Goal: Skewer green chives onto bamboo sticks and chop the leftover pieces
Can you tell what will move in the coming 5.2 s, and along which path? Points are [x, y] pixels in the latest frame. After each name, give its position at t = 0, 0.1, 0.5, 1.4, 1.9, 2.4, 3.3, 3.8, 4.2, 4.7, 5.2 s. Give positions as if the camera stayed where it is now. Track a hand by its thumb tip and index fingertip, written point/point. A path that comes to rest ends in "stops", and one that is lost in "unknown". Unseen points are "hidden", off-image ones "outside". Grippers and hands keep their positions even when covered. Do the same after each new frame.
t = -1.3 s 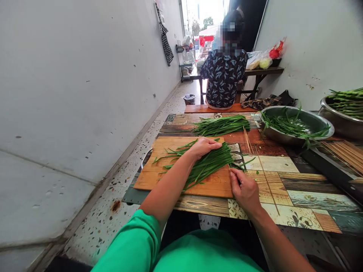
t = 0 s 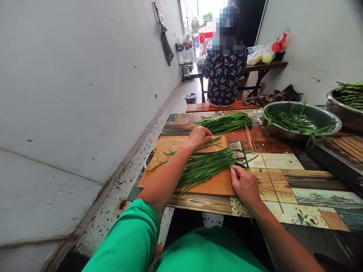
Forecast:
left hand: [212, 138]/[212, 139] [212, 140]/[212, 139] [213, 138]/[215, 139] [220, 146]/[220, 148] [221, 149]/[223, 149] [215, 145]/[214, 144] [217, 144]/[221, 144] [221, 144]/[220, 145] [222, 145]/[221, 145] [222, 149]/[224, 149] [216, 148]/[216, 149]

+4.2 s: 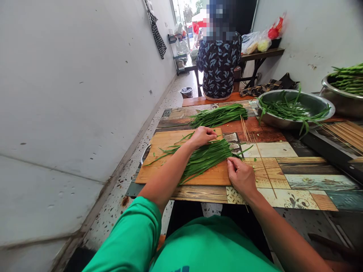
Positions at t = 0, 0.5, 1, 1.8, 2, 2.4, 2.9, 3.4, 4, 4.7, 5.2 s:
left hand: [217, 137]/[217, 138] [217, 141]/[219, 141] [212, 140]/[212, 141] [210, 140]/[213, 139] [213, 139]/[216, 140] [218, 137]/[217, 139] [217, 138]/[218, 139] [216, 139]/[218, 140] [214, 142]/[219, 142] [211, 135]/[212, 135] [216, 137]/[217, 139]

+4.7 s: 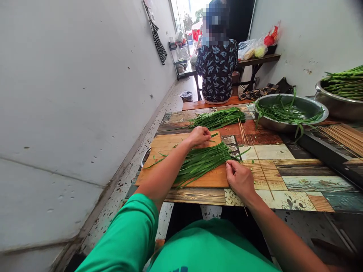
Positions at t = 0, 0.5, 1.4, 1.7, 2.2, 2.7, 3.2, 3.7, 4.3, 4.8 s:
left hand: [210, 138]/[211, 138] [214, 140]/[215, 142] [215, 142]/[216, 142] [215, 142]/[215, 141] [216, 141]/[215, 141] [216, 141]/[215, 141] [217, 142]/[215, 142] [217, 143]/[216, 142] [217, 141]/[215, 145] [219, 142]/[216, 146]

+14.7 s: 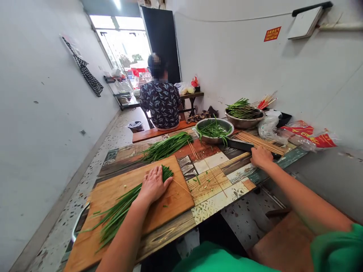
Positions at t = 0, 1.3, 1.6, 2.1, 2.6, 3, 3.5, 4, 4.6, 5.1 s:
black-handled cleaver: [250, 148] hidden [171, 171] [160, 173] [158, 175] [159, 175] [153, 169] [165, 182] [107, 222] [105, 225]
left hand: [171, 177]/[160, 166] [169, 175]/[161, 168] [169, 175]/[161, 168] [169, 175]/[162, 168] [169, 175]/[162, 168] [169, 175]/[162, 168] [169, 175]/[163, 169] [162, 189]/[147, 171] [145, 209]/[129, 190] [143, 205]/[133, 191]

